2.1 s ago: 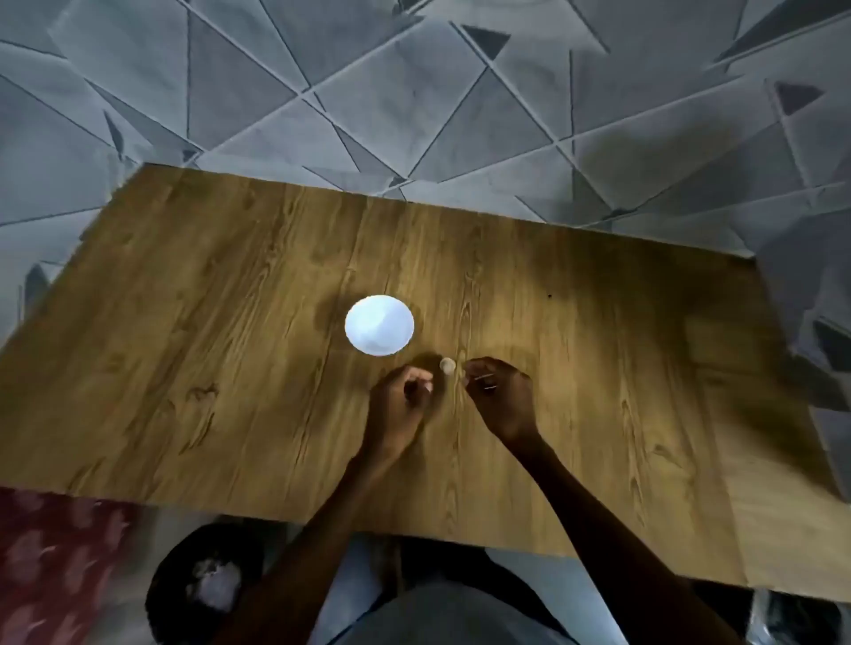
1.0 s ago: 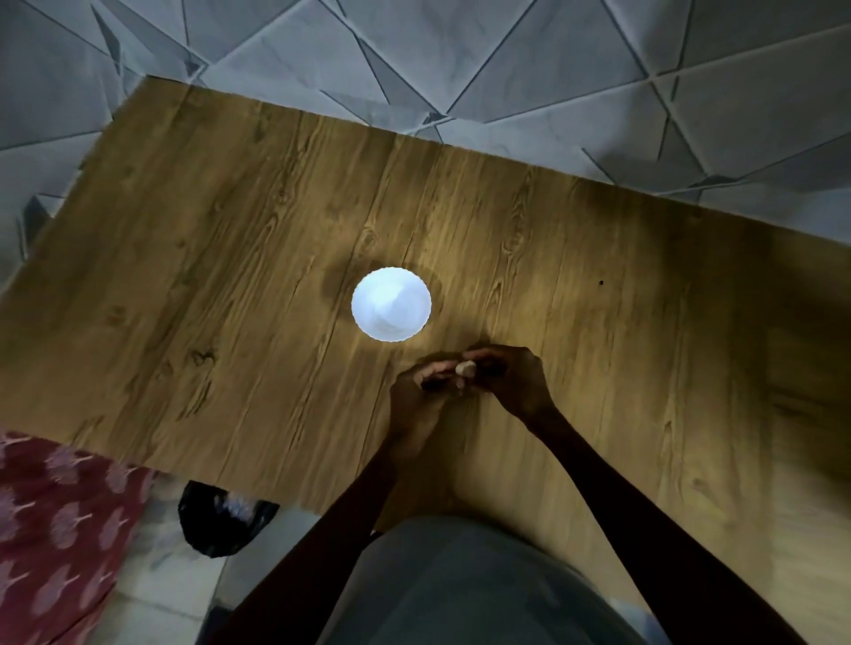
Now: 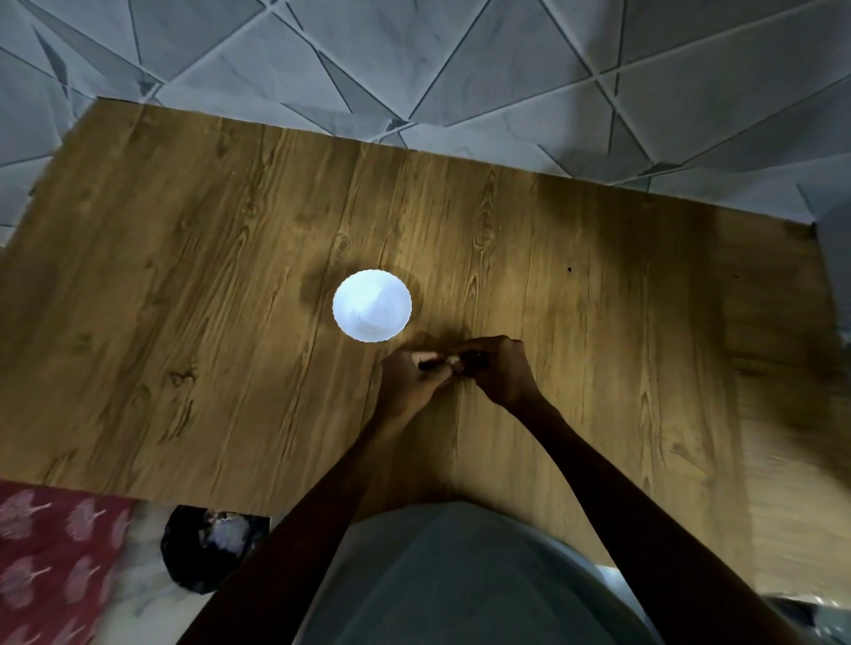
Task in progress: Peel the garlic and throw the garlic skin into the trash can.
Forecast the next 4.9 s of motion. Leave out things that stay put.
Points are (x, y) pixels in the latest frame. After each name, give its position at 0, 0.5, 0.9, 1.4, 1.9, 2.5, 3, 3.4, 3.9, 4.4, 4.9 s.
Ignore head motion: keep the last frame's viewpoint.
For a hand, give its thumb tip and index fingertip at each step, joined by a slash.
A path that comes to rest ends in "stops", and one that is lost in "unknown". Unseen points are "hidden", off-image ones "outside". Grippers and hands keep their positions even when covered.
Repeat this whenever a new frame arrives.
small garlic bulb: (453, 360) (457, 361) (457, 356) (456, 355) (472, 361) stops
garlic clove: hidden hidden hidden (436, 378) (477, 407) (476, 412) (474, 416) (473, 419) (467, 425) (470, 430) (459, 425)
left hand: (447, 365)/(441, 357) (457, 364)/(445, 354) (458, 354)/(448, 353) (437, 384)/(440, 374) (476, 412)/(475, 401) (459, 431)/(438, 381) (454, 433)/(438, 380) (465, 426)/(467, 418) (454, 427)/(458, 424) (460, 430)/(464, 426) (447, 426)/(454, 420)
right hand: (459, 361)/(452, 352) (463, 362)/(455, 351) (461, 357)/(455, 346) (460, 360)/(456, 346) (477, 405)/(475, 399) (504, 429)/(498, 416) (498, 415)/(496, 401) (481, 423)/(476, 413) (483, 436)/(469, 423) (473, 425)/(474, 418) (466, 429)/(464, 418)

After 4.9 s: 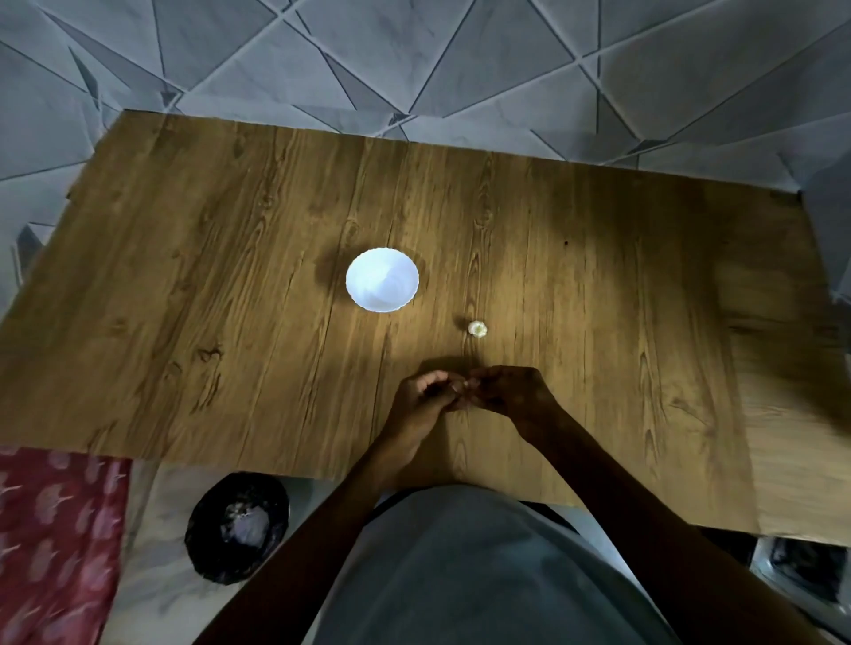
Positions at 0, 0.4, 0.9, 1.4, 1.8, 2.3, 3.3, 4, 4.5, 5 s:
garlic clove: (468, 384) (465, 387) (468, 388) (467, 386) (466, 385) (458, 392) (426, 380) (426, 370) stops
bits of garlic skin: hidden hidden hidden hidden hidden (467, 393) (457, 396) hidden hidden (404, 390)
left hand: (457, 385)/(463, 380) (466, 387)/(459, 387) (461, 388)/(461, 384) (460, 389)/(461, 382) (455, 388)/(464, 378) (447, 390)/(453, 382) (429, 384)/(429, 372) (407, 390)/(422, 377) (425, 365)/(450, 361) (400, 355)/(422, 341)
right hand: (474, 387)/(472, 378) (469, 388)/(470, 382) (472, 389)/(475, 379) (475, 388)/(473, 379) (473, 389)/(473, 380) (484, 396)/(472, 393) (487, 388)/(473, 382) (472, 420)/(459, 402) (445, 385)/(435, 382) (482, 364)/(472, 357)

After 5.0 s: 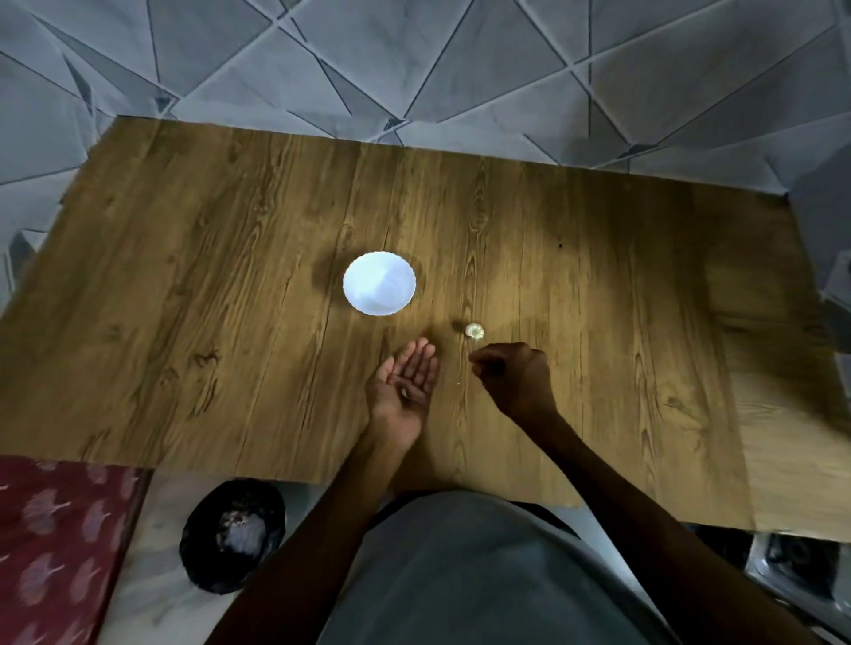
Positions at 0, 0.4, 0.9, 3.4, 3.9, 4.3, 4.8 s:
bits of garlic skin: (403, 392) (379, 405) (395, 398) hidden hidden hidden hidden
left hand: (398, 357)/(420, 343) (372, 368)/(393, 357) (391, 366)/(413, 355) (70, 599)/(84, 585) (217, 459)/(225, 453) (409, 388)/(429, 380) (391, 301)/(400, 308)
right hand: (480, 365)/(470, 359) (464, 384)/(461, 380) (433, 396)/(430, 399) (70, 603)/(50, 602) (277, 458)/(259, 449) (460, 389)/(448, 382) (459, 343)/(452, 343)

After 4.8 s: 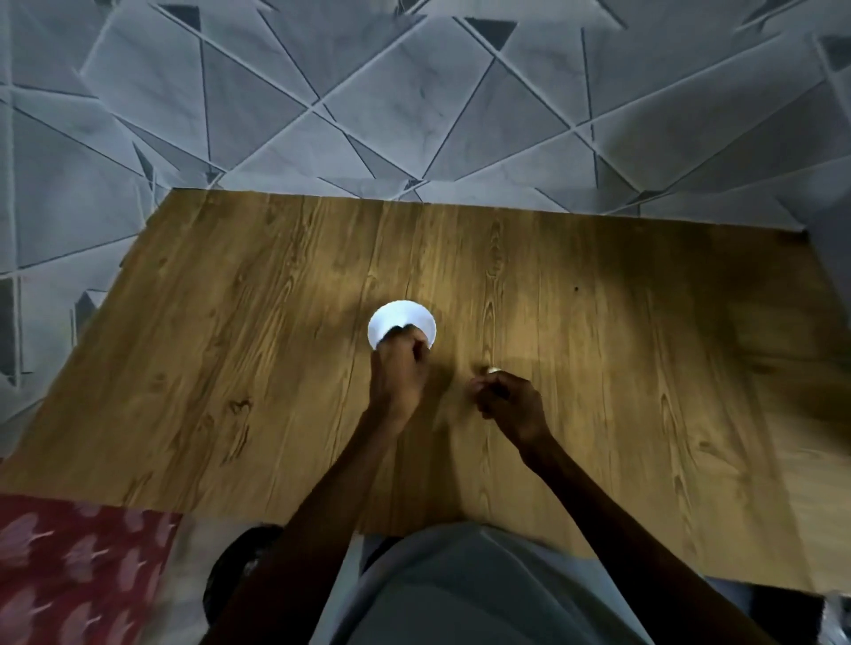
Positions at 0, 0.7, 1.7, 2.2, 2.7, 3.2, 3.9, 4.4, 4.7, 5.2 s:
left hand: (412, 347)/(421, 354) (466, 360)/(470, 362) (493, 368)/(489, 358) (492, 368)/(484, 352) (483, 371)/(483, 349) (486, 372)/(484, 352) (489, 372)/(486, 356) (483, 367)/(482, 350) (483, 370)/(483, 351) (483, 374)/(486, 354)
right hand: (479, 387)/(472, 387) (489, 362)/(499, 372) (502, 359)/(500, 355) (504, 360)/(497, 355) (499, 363)/(501, 360) (501, 365)/(503, 360) (500, 360)/(501, 361) (490, 364)/(494, 361) (492, 364)/(498, 359) (518, 369)/(518, 372)

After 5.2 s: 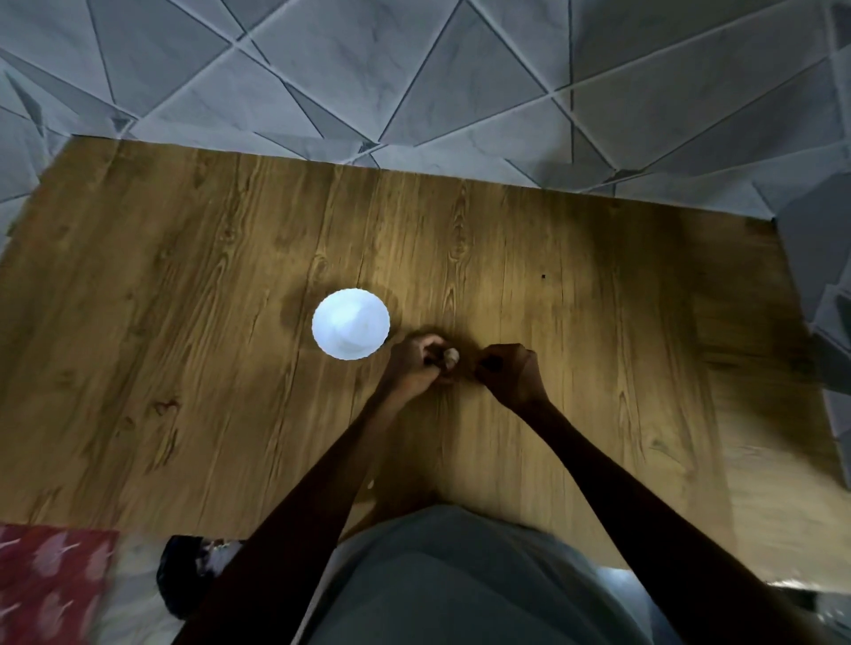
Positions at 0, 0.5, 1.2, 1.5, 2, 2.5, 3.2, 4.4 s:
garlic clove: (371, 484) (371, 484) (417, 438) (437, 418) (443, 420) (448, 422) (445, 420) (454, 421)
left hand: (441, 370)/(445, 348) (401, 394)/(407, 387) (328, 443)/(332, 434) (386, 427)/(387, 412) (407, 443)/(406, 403) (434, 424)/(439, 422) (443, 424)/(448, 428) (455, 421)/(452, 423)
right hand: (478, 366)/(477, 369) (433, 419)/(425, 413) (368, 470)/(367, 460) (437, 421)/(439, 423) (460, 421)/(458, 424) stops

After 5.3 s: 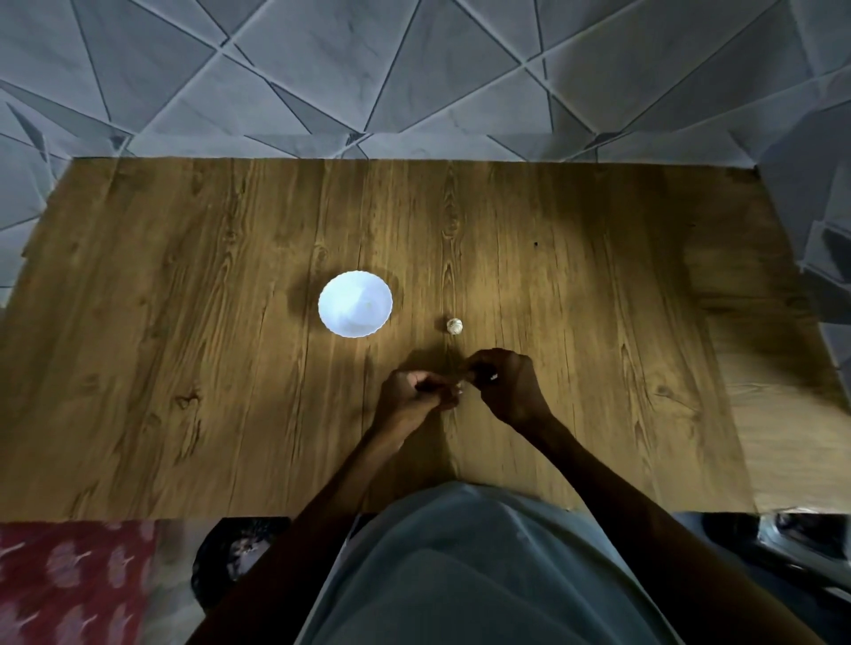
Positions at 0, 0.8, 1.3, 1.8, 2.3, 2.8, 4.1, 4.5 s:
garlic clove: (457, 388) (464, 385) (422, 379) hidden hidden hidden (368, 433) hidden
bits of garlic skin: hidden (468, 383) (468, 393) (441, 399) (414, 406) (384, 413) (283, 549) (173, 640)
left hand: (453, 395)/(450, 385) (455, 387)/(460, 381) (422, 378)/(425, 376) (411, 377)/(416, 370) (413, 371)/(440, 361) (388, 380)/(398, 377) (262, 523)/(263, 519) outside/(143, 627)
right hand: (477, 379)/(463, 375) (480, 382)/(474, 385) (481, 389)/(473, 384) (473, 403)/(466, 396) (418, 402)/(407, 392) (433, 399)/(425, 402) (289, 565)/(287, 565) outside

